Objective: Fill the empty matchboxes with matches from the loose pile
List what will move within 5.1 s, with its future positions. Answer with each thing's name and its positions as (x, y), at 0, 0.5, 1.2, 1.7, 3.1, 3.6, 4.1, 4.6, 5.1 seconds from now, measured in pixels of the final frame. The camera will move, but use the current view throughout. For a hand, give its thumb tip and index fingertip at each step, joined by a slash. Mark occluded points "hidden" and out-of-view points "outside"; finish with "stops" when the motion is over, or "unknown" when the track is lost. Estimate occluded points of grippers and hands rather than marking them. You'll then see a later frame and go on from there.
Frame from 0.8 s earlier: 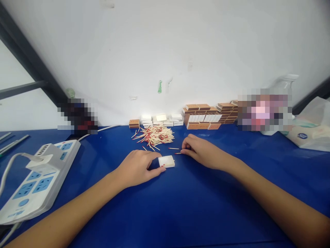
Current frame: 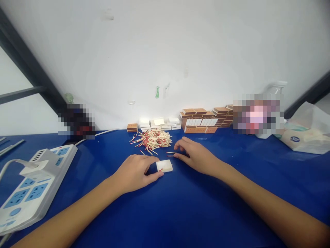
small bunch of matches: hidden hidden hidden hidden (170, 136) (170, 151) (163, 165) stops
right hand: (176, 154)/(177, 152) (173, 152)/(176, 155) (170, 164)/(173, 168) (168, 154)/(170, 156) (173, 136)/(176, 138) (172, 153)/(169, 156) (166, 166)/(165, 168) (165, 167)/(161, 168) (171, 164)/(167, 161)

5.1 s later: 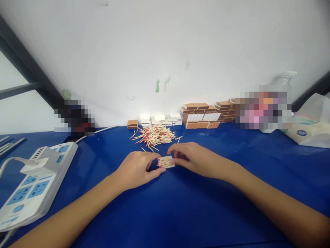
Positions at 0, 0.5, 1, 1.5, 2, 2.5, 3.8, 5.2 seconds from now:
left hand: (163, 168)/(162, 161) (163, 169)/(161, 161) (163, 169)/(162, 160) (164, 171)/(162, 161) (163, 171)/(162, 162) (164, 171)/(163, 162) (165, 175)/(162, 170) (166, 174)/(166, 164)
right hand: (172, 160)/(168, 157) (170, 166)/(166, 156) (175, 161)/(174, 164) (171, 162)/(174, 166) (170, 161)/(174, 164) (173, 160)/(173, 162) (166, 170)/(168, 172) (182, 139)/(185, 142)

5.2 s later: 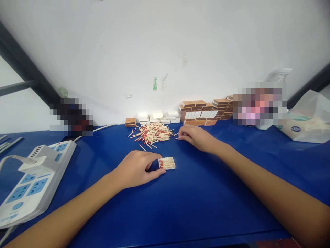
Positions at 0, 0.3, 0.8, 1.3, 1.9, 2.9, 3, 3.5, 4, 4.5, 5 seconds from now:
white matchbox tray: (167, 163) (167, 164) (165, 160) (164, 159) (140, 133) (142, 137) (146, 140) (162, 160) (163, 161) stops
red-tipped match: hidden hidden hidden hidden (149, 146) (150, 152) (154, 153) (170, 148) (163, 160) hidden hidden
left hand: (163, 170)/(164, 161) (163, 171)/(164, 161) (162, 166)/(160, 157) (162, 165)/(159, 158) (139, 137)/(135, 133) (139, 141)/(137, 135) (143, 146)/(142, 140) (159, 165)/(159, 157) (162, 167)/(161, 159) stops
right hand: (180, 137)/(182, 139) (178, 135)/(178, 135) (176, 139)/(178, 141) (166, 155)/(167, 157) (165, 148)/(167, 151) (151, 151)/(154, 152) (158, 152)/(161, 153) (174, 147)/(178, 149) (168, 162)/(168, 160) (170, 163)/(174, 166) (168, 159)/(170, 162)

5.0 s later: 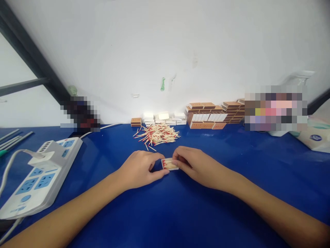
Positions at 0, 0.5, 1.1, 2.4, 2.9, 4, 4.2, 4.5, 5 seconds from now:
white matchbox tray: (170, 164) (172, 186) (171, 183) (166, 166) (164, 164) (168, 166) (165, 158) stops
red-tipped match: (153, 149) (158, 152) (163, 156) (168, 153) (164, 163) hidden hidden hidden hidden
red-tipped match: hidden hidden hidden hidden hidden (169, 146) (175, 144) (176, 142) (168, 155)
left hand: (167, 171)/(165, 163) (168, 196)/(160, 186) (166, 192)/(159, 184) (163, 174)/(158, 166) (163, 170)/(159, 163) (163, 173)/(162, 165) (162, 165)/(159, 161) stops
right hand: (174, 161)/(176, 165) (146, 150)/(155, 151) (169, 158)/(173, 158) (172, 152)/(175, 154) (172, 162)/(172, 165) (172, 146)/(174, 149) (179, 145)/(176, 145) (178, 144)/(173, 144) (171, 151)/(170, 154)

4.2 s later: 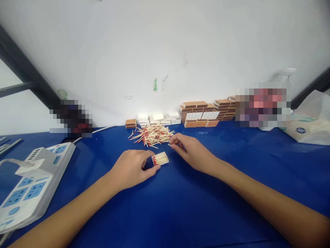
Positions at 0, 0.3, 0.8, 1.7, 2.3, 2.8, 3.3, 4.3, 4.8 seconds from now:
red-tipped match: (170, 144) (170, 143) (162, 156) (164, 157) (164, 155) hidden hidden hidden hidden
right hand: (173, 145)/(170, 145) (173, 145)/(167, 144) (165, 152)/(165, 155) (165, 146)/(173, 155) (166, 147)/(167, 152) (165, 149)/(166, 154) (177, 136)/(176, 136) (178, 136)/(178, 139) (179, 137)/(179, 142)

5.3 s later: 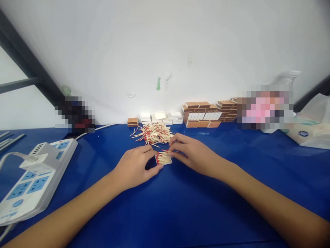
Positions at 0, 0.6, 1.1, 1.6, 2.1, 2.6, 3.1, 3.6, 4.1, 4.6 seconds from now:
red-tipped match: hidden hidden hidden hidden (169, 151) (173, 153) (173, 153) (171, 148) (167, 159) hidden
right hand: (170, 153)/(170, 156) (169, 157)/(168, 159) (169, 157)/(170, 159) (172, 154)/(169, 157) (173, 151)/(172, 154) (177, 146)/(176, 148) (174, 150)/(174, 147) (174, 146)/(175, 144) (170, 160)/(174, 163) (169, 160)/(172, 162)

